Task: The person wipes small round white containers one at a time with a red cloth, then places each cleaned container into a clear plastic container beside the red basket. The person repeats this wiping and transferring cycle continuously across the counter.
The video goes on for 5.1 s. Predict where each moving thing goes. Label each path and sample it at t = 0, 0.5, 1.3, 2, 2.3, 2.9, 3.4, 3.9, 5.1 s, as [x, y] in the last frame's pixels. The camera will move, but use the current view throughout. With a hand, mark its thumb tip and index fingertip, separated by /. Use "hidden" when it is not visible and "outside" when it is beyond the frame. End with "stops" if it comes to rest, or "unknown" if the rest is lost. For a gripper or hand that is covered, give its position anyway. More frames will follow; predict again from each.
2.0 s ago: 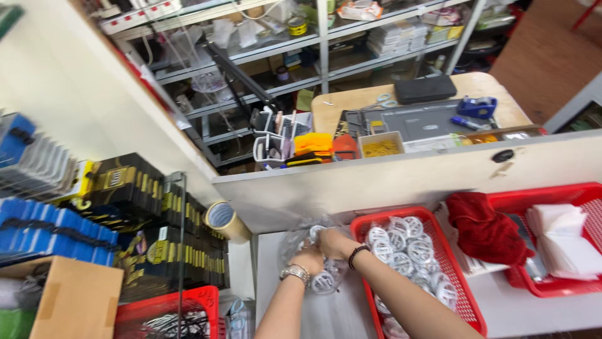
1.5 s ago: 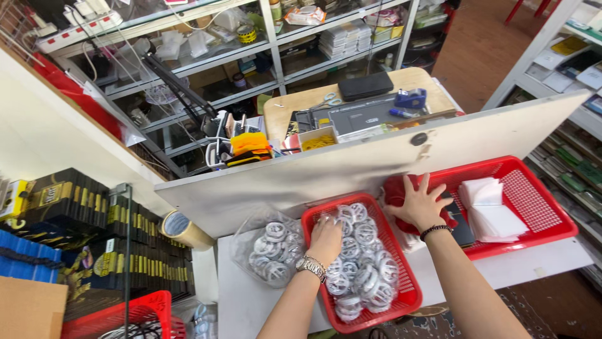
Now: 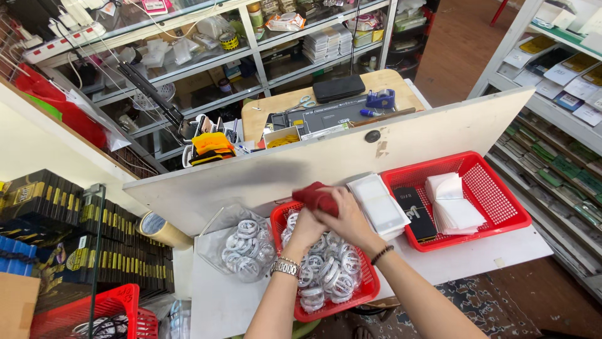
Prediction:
red cloth: [317, 199] [333, 205] [352, 191] [374, 181] [371, 186] [373, 198] [373, 198] [373, 198] [324, 193]
bunch of round white packs: [319, 217] [317, 216] [332, 212] [309, 208] [303, 208] [255, 213] [238, 243] [234, 243] hidden
left hand: [336, 223]/[334, 207] [331, 228]/[313, 204] [324, 208]/[330, 202] [298, 207]/[305, 211] [298, 208]/[295, 206] [243, 215]/[245, 207] [213, 240]/[216, 235] [212, 237]/[212, 232] [328, 220]/[322, 208]
right hand: [319, 215]/[323, 192] [329, 220]/[330, 196] [347, 180]/[345, 183] [370, 175]/[378, 180] [355, 206]/[374, 178] [261, 212]/[258, 207] [235, 246]/[235, 232] [235, 252]/[230, 234] [324, 194]/[332, 184]

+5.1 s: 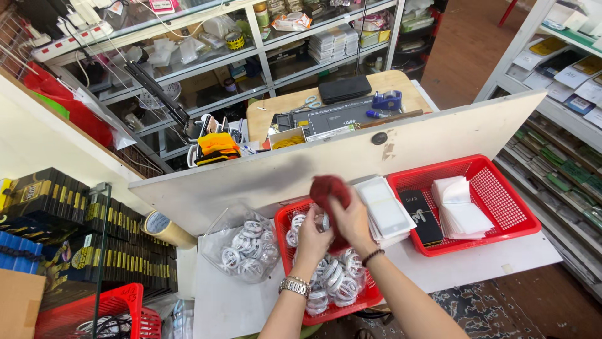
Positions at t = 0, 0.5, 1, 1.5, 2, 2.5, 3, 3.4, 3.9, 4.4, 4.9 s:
red cloth: [330, 196] [324, 210] [359, 185] [389, 205] [389, 205] [389, 205] [389, 205] [389, 205] [389, 205] [377, 201] [351, 187]
bunch of round white packs: [324, 222] [330, 221] [337, 220] [335, 232] [323, 223] [325, 218] [252, 223] [269, 236] hidden hidden hidden
bunch of round white packs: hidden hidden hidden hidden hidden hidden hidden hidden [328, 244] [323, 228] [336, 213]
left hand: [333, 223]/[327, 210] [313, 209]/[327, 211] [328, 212]/[334, 202] [338, 233]/[330, 203] [322, 219]/[326, 210] [314, 213]/[318, 207] [253, 223]/[246, 212] [267, 231]/[266, 228] [289, 217]/[285, 224] [324, 228]/[326, 222] [329, 211]/[338, 207]
right hand: [330, 197]/[338, 186] [333, 239]/[328, 205] [353, 192]/[365, 177] [344, 211]/[341, 214] [337, 220]/[332, 202] [336, 215]/[332, 203] [290, 217]/[288, 205] [316, 216]/[313, 211] [327, 246]/[333, 231] [372, 207]/[382, 181] [353, 183]/[360, 175]

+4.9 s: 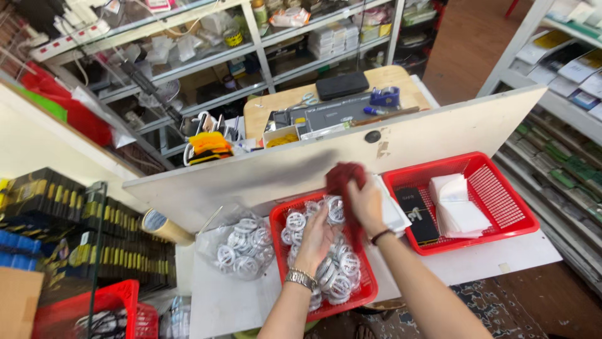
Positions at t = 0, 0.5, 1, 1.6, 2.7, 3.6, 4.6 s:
red cloth: [346, 186] [325, 218] [370, 196] [379, 201] [367, 186] [371, 178] [371, 198]
bunch of round white packs: [332, 211] [328, 235] [325, 255] [319, 215] [323, 219] [305, 210] [276, 216]
left hand: [325, 210]/[335, 205] [300, 199]/[316, 195] [332, 239]/[326, 237] [322, 221]/[319, 213] [319, 214]/[319, 204] [298, 206]/[303, 200] [274, 217]/[270, 207]
right hand: [349, 181]/[356, 173] [316, 213]/[323, 192] [361, 213]/[365, 193] [338, 229]/[343, 224] [366, 205]/[373, 186] [358, 194]/[375, 176] [286, 216]/[287, 199]

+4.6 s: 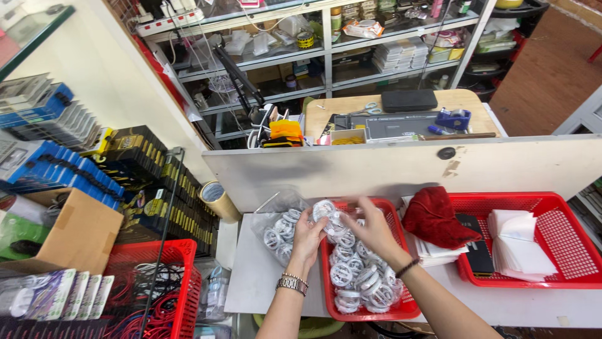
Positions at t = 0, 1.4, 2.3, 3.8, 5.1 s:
red cloth: [435, 218] [434, 216] [408, 199] [372, 206] [427, 217]
bunch of round white packs: hidden [375, 270] [372, 216] hidden [294, 222]
left hand: [325, 217]/[322, 206] [385, 276]/[378, 264] [369, 225]/[362, 205] [361, 216]/[372, 211] [298, 214]/[293, 208]
right hand: [343, 217]/[345, 201] [417, 232]/[428, 207] [399, 196]/[400, 183] [370, 220]/[384, 198] [311, 217]/[309, 196]

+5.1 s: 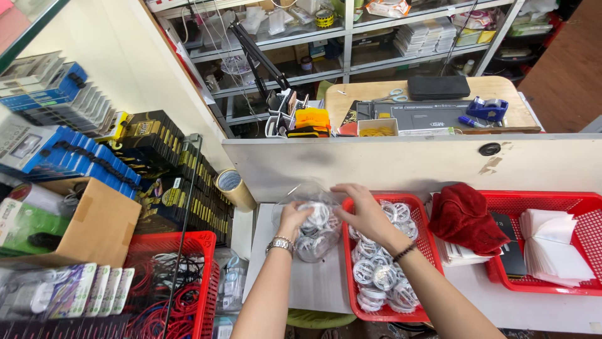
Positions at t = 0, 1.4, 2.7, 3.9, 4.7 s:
red cloth: [465, 218] [454, 216] [429, 208] [477, 222] [477, 222]
bunch of round white packs: hidden [360, 215] [411, 224] [321, 224] hidden
left hand: [316, 206]/[310, 199] [368, 219]/[368, 211] [411, 231]/[412, 223] [327, 220]/[319, 207] [344, 211]/[337, 217]
right hand: [335, 212]/[332, 189] [444, 232]/[451, 210] [431, 200]/[433, 198] [407, 202]/[414, 188] [366, 244]/[366, 228]

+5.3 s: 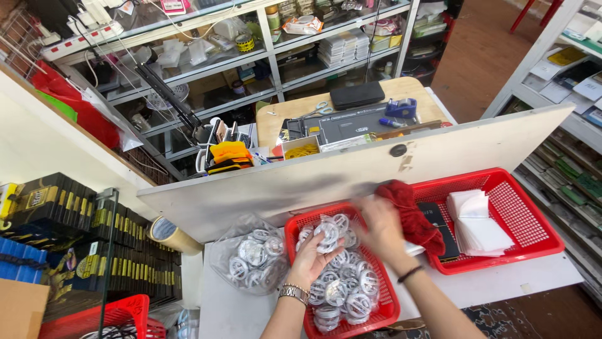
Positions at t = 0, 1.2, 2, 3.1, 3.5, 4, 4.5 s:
red cloth: [409, 212] [344, 215] [354, 217] [372, 225] [357, 199] [387, 215] [387, 215]
bunch of round white packs: [328, 235] [323, 212] [319, 226] [322, 232] [331, 220] [290, 228] [246, 253]
left hand: [322, 234]/[327, 226] [324, 216]/[334, 208] [313, 222]/[328, 212] [320, 236]/[316, 233] [326, 226]/[330, 221] [288, 229]/[283, 216] [220, 254]/[218, 246]
right hand: [353, 229]/[357, 205] [343, 223]/[352, 201] [351, 212]/[360, 200] [368, 218]/[371, 206] [353, 194]/[365, 188] [304, 222]/[301, 208] [246, 259]/[250, 245]

